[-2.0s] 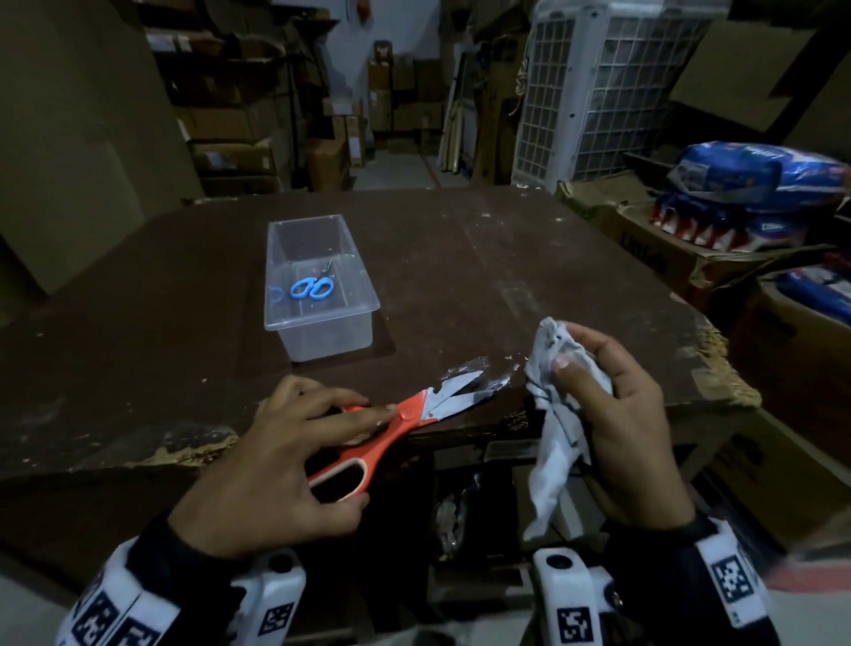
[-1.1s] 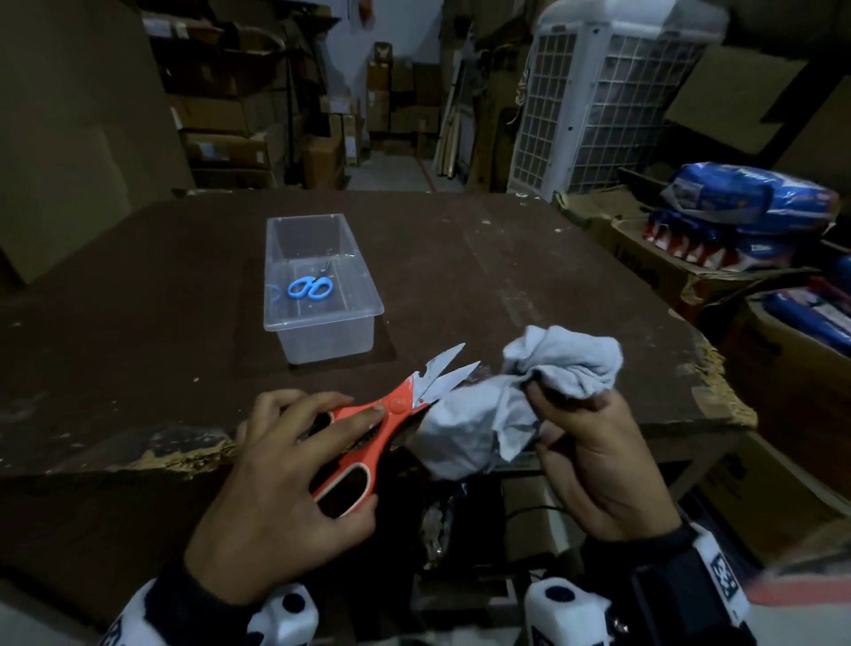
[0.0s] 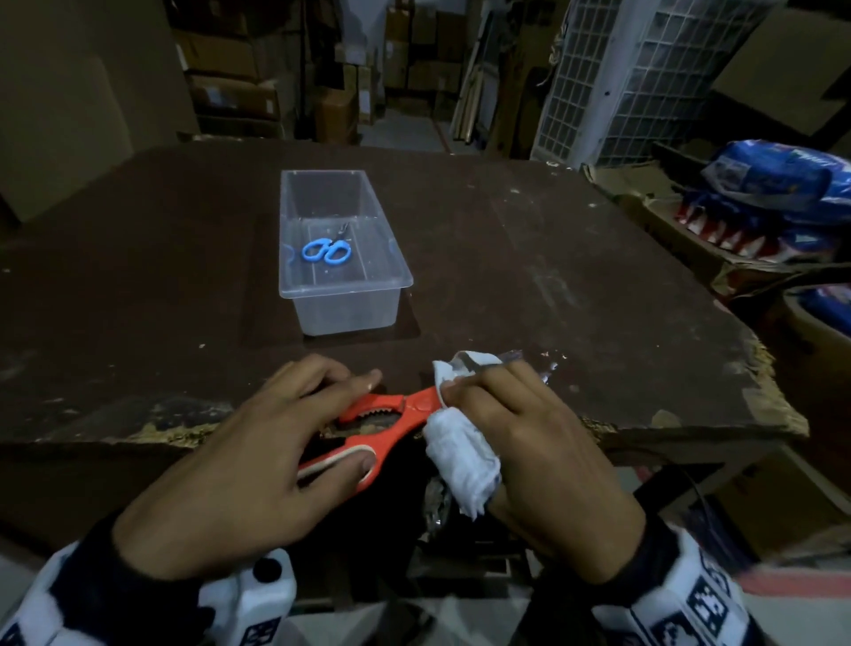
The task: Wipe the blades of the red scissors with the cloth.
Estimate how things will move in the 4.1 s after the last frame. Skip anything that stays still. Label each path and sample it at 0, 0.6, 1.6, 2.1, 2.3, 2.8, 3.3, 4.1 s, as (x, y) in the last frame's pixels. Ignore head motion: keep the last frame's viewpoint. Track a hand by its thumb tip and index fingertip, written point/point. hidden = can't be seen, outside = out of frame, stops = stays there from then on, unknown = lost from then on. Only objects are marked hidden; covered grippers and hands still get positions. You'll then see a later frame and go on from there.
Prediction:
red scissors: (412, 410) (414, 412) (413, 413) (418, 402) (422, 404) (417, 412) (402, 433) (397, 446)
white cloth: (461, 440) (527, 368) (464, 407) (468, 349) (518, 319) (459, 369) (448, 415) (445, 429)
left hand: (369, 458)/(389, 375) (366, 503)/(395, 396) (382, 492)/(397, 391) (384, 489)/(397, 385) (380, 496)/(397, 386) (373, 495)/(399, 388) (362, 506)/(396, 393) (366, 509)/(399, 391)
right hand: (465, 456)/(448, 398) (505, 370)/(488, 345) (476, 411)/(463, 404) (493, 358)/(494, 360) (533, 331)/(544, 340) (487, 390)/(485, 382) (462, 414)/(456, 399) (464, 451)/(450, 417)

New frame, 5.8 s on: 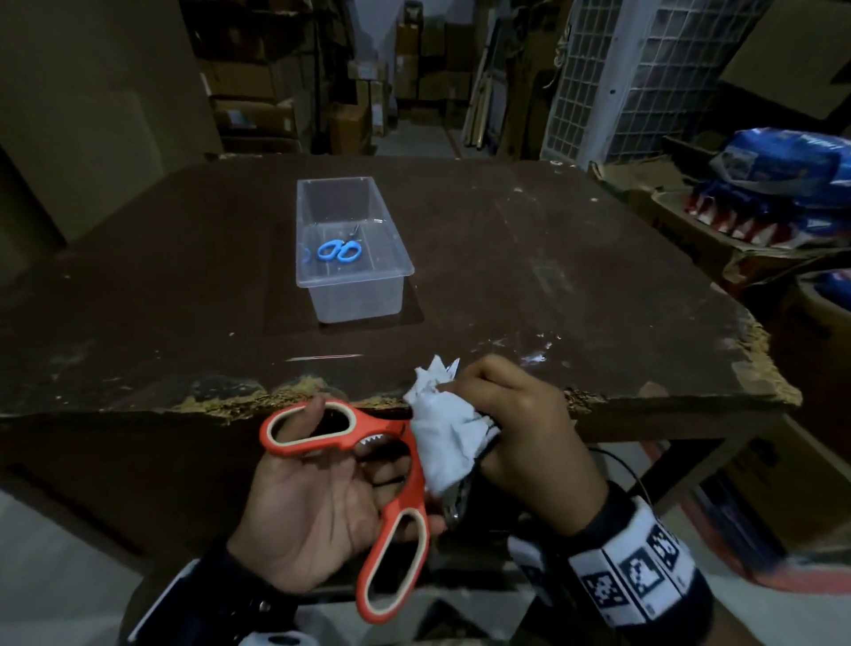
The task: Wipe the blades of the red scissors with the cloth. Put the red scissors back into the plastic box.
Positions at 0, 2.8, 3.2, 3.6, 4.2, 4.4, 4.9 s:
red scissors: (410, 446) (381, 377) (330, 247) (341, 184) (364, 255) (358, 260) hidden
white cloth: (445, 426) (512, 316) (491, 296) (438, 267) (456, 282) (472, 282) (541, 185)
left hand: (340, 396)/(423, 428) (326, 430)/(387, 411) (321, 279)/(313, 240) (354, 176)/(322, 175) (357, 254)/(343, 241) (346, 231)/(343, 236) (385, 291)/(389, 265)
right hand: (447, 425)/(438, 399) (506, 327)/(496, 328) (489, 310)/(494, 309) (450, 278)/(443, 256) (475, 283)/(461, 273) (484, 287)/(485, 286) (517, 206)/(541, 192)

